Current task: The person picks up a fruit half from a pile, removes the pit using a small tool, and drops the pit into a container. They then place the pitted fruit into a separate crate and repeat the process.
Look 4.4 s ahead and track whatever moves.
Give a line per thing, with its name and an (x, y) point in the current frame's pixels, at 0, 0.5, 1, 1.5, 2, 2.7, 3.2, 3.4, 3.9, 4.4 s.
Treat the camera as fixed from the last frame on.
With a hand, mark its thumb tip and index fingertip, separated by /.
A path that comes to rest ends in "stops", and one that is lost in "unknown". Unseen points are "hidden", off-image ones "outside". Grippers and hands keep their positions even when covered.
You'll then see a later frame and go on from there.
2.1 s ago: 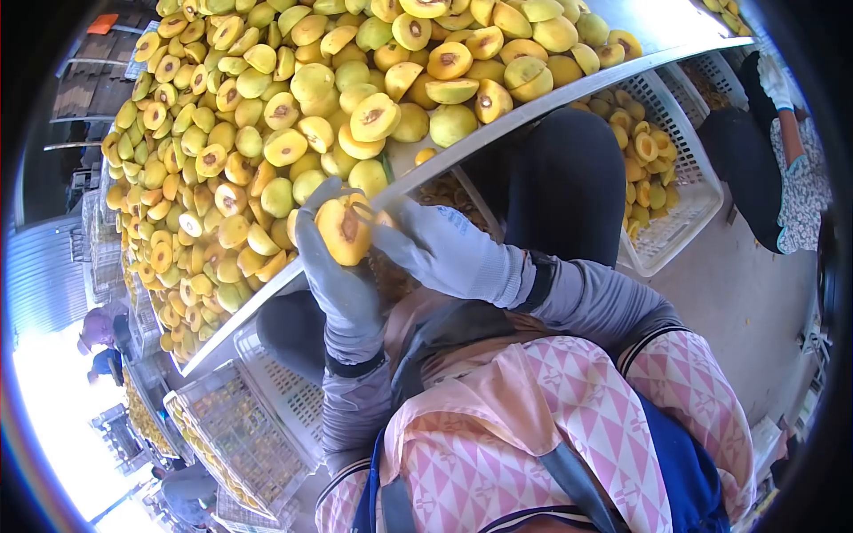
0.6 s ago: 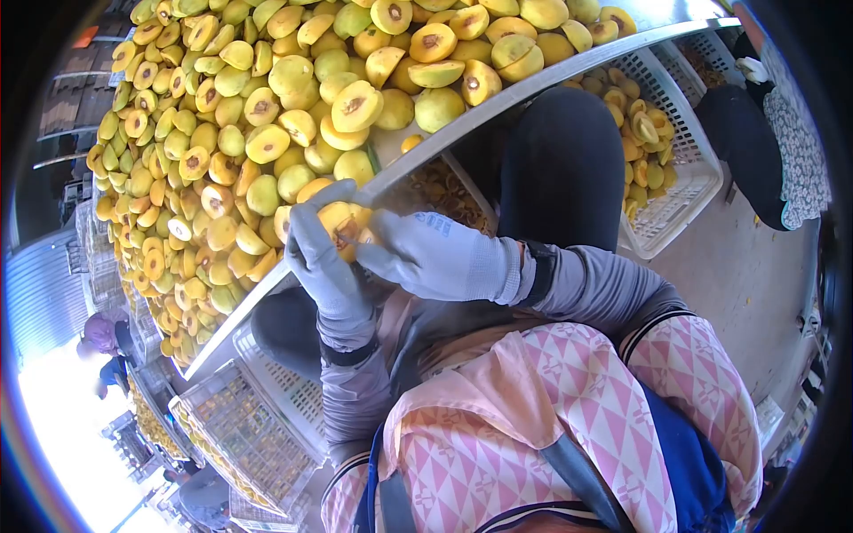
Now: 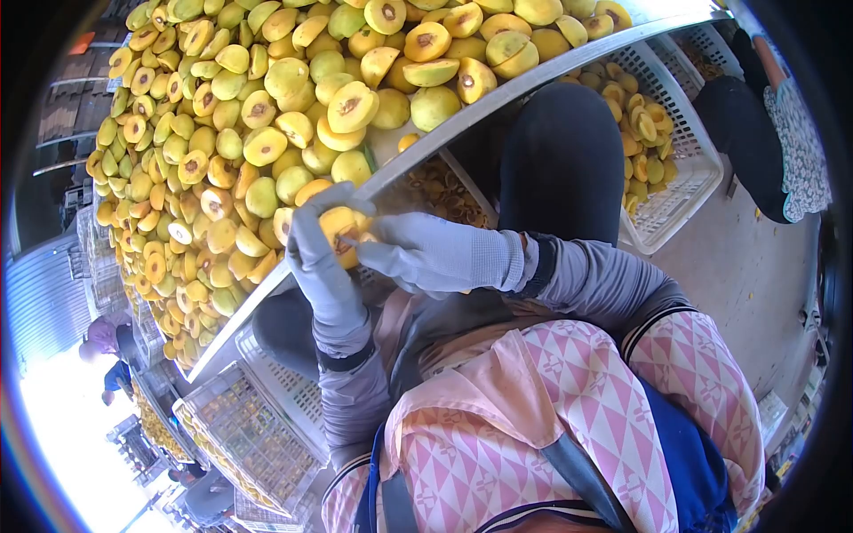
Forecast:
small pitting tool: (360, 240) (367, 246) (378, 255) (388, 263) (382, 237) (349, 224) (358, 244) (365, 251) stops
yellow peach half: (343, 233) (349, 234) (354, 231) (247, 379) hidden hidden hidden hidden hidden hidden
yellow peach half: (313, 193) (313, 193) (313, 193) (313, 193) (321, 195) (328, 244) (336, 243) (342, 247) (348, 239) (356, 234)
left hand: (297, 213)/(338, 197) (319, 216)/(345, 202) (315, 214)/(357, 200) (235, 366)/(233, 357) (317, 207)/(294, 206) (253, 229)/(317, 182) (330, 221)/(299, 200) (349, 228)/(313, 197) (299, 221)/(349, 209) (329, 222)/(344, 212)
right hand: (367, 259)/(372, 270) (368, 273)/(380, 282) (377, 265)/(363, 248) (404, 279)/(411, 253) (400, 259)/(409, 235) (363, 258)/(345, 212) (373, 270)/(375, 243) (382, 276)/(376, 244) (377, 275)/(378, 248) (384, 270)/(380, 249)

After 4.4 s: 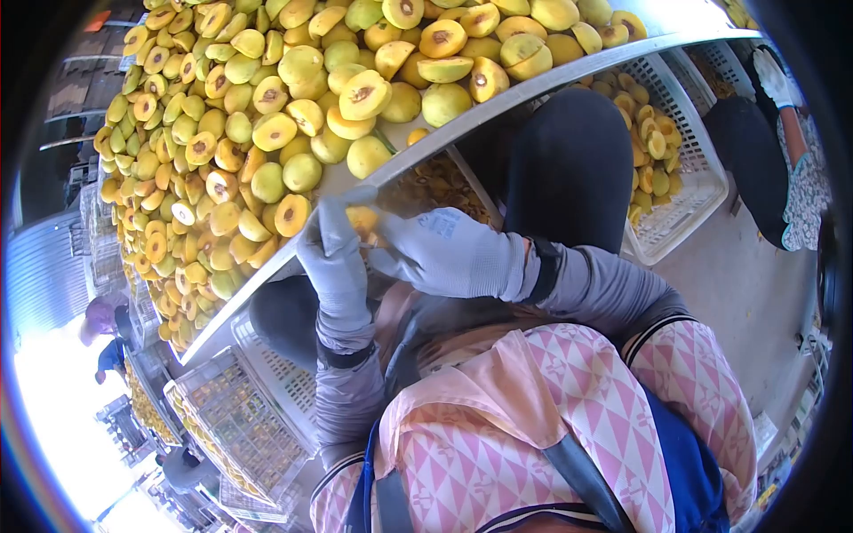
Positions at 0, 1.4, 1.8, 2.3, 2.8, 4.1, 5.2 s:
small pitting tool: (375, 240) hidden (404, 280) (394, 256) (394, 250) (390, 232) (363, 230)
yellow peach half: (360, 223) (373, 231) (369, 248) (256, 350) hidden hidden hidden
yellow-green peach half: (369, 156) (369, 156) (369, 156) (369, 156) (369, 156) (331, 229) (346, 237)
peach pit: hidden hidden hidden hidden hidden (333, 224) (353, 228)
left hand: (334, 209)/(350, 201) (334, 206)/(365, 199) (321, 219)/(364, 208) (225, 331)/(245, 312) (325, 178)/(309, 182) (339, 221)/(324, 193) (321, 222)/(343, 196)
right hand: (386, 261)/(383, 239) (382, 261)/(393, 267) (391, 286)/(410, 294) (410, 277)/(402, 243) (403, 264)/(417, 242) (375, 262)/(373, 245) (375, 249)/(368, 226)

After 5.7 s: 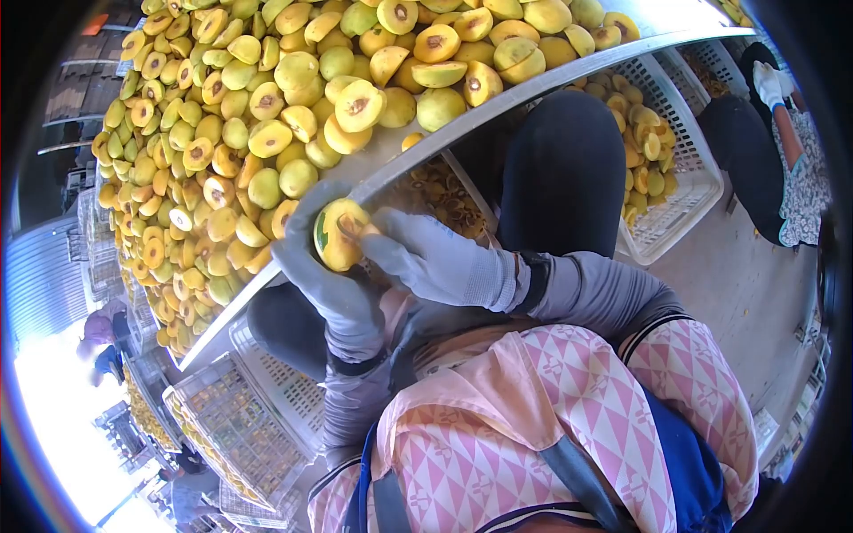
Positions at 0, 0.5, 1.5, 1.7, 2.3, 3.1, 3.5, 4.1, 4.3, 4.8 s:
small pitting tool: (357, 228) (365, 243) (402, 254) (392, 243) (388, 248) (377, 205) (383, 202) (408, 141) (394, 158) (427, 124)
orange-yellow peach half: (285, 217) (285, 217) (285, 217) (285, 217) (285, 217) (337, 175) (346, 105) stops
yellow peach half: (359, 105) (359, 105) (359, 105) (359, 105) (359, 105) (359, 105) (359, 105) (369, 153) (352, 158) (397, 106)
peach pit: (348, 228) (351, 242) (376, 245) (376, 234) hidden hidden hidden hidden hidden hidden
left hand: (335, 215)/(328, 197) (357, 212)/(337, 204) (332, 218)/(342, 199) (324, 247)/(314, 228) (235, 275)/(225, 259) (345, 187)/(331, 159) (374, 155)/(366, 111) (361, 185)/(341, 171) (354, 185)/(325, 163) (393, 117)/(377, 111)
right hand: (366, 263)/(363, 244) (364, 258)/(372, 266) (394, 249)/(393, 261) (402, 267)/(405, 239) (405, 266)/(407, 239) (391, 233)/(390, 197) (391, 229)/(387, 190) (390, 169)/(394, 161) (375, 184)/(385, 177) (403, 140)/(404, 118)

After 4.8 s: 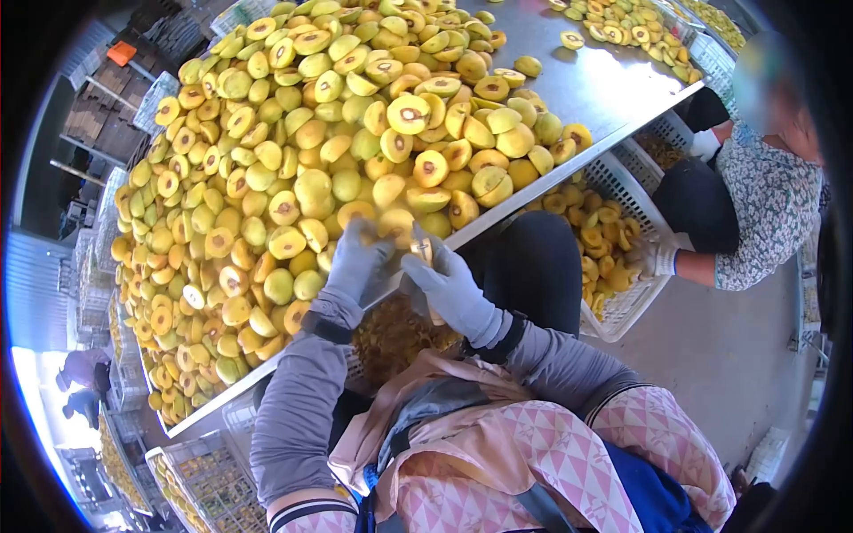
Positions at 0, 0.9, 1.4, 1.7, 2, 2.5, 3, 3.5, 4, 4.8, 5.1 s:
small pitting tool: (421, 248) (552, 389) (511, 145) (525, 117) (472, 113) (374, 117) (360, 85) (382, 131) (403, 103) (325, 245) (364, 308)
pile of peach halves: (293, 193) (316, 183) (385, 86) (395, 62) (359, 84) (337, 102) (319, 117) (316, 140) (310, 151) (280, 214) (280, 214)
yellow peach half: hidden hidden hidden hidden hidden hidden hidden hidden hidden (305, 245) (302, 335)
left hand: (393, 238)/(379, 230) (443, 236)/(404, 201) (480, 191)/(452, 166) (500, 156)/(470, 132) (493, 159)/(471, 118) (309, 144)/(287, 116) (329, 112)/(311, 93) (351, 164)/(337, 152) (317, 193)/(320, 173) (293, 298)/(297, 265) (333, 332)/(285, 308)
right hand: (404, 262)/(404, 242) (695, 444)/(714, 405) (519, 160)/(522, 153) (532, 129)/(536, 121) (526, 121)/(533, 112) (378, 128)/(374, 112) (355, 95)/(366, 90) (381, 144)/(392, 135) (402, 119)/(407, 113) (320, 270)/(318, 228) (344, 342)/(346, 320)

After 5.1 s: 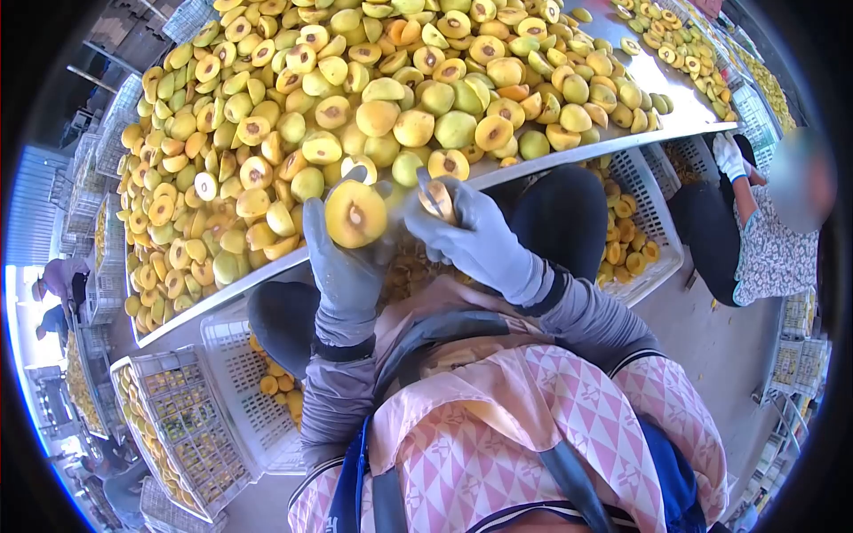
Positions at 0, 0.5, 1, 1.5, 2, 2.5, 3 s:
small pitting tool: (435, 197) (375, 244) (392, 205) (391, 217) (376, 281) (373, 229) (375, 238)
yellow peach half: (356, 215) (355, 257) (354, 230) (356, 243) (358, 232) (356, 232) (363, 238)
left hand: (390, 219)/(347, 181) (337, 248)/(345, 220) (356, 243)/(330, 205) (337, 239)/(344, 215) (374, 227)/(352, 200) (377, 221)/(350, 201) (379, 229)/(353, 210)
right hand: (408, 226)/(406, 209) (362, 265)/(370, 229) (364, 233)/(372, 221) (372, 240)/(377, 220) (370, 293)/(369, 268) (382, 252)/(384, 246) (382, 254)/(379, 253)

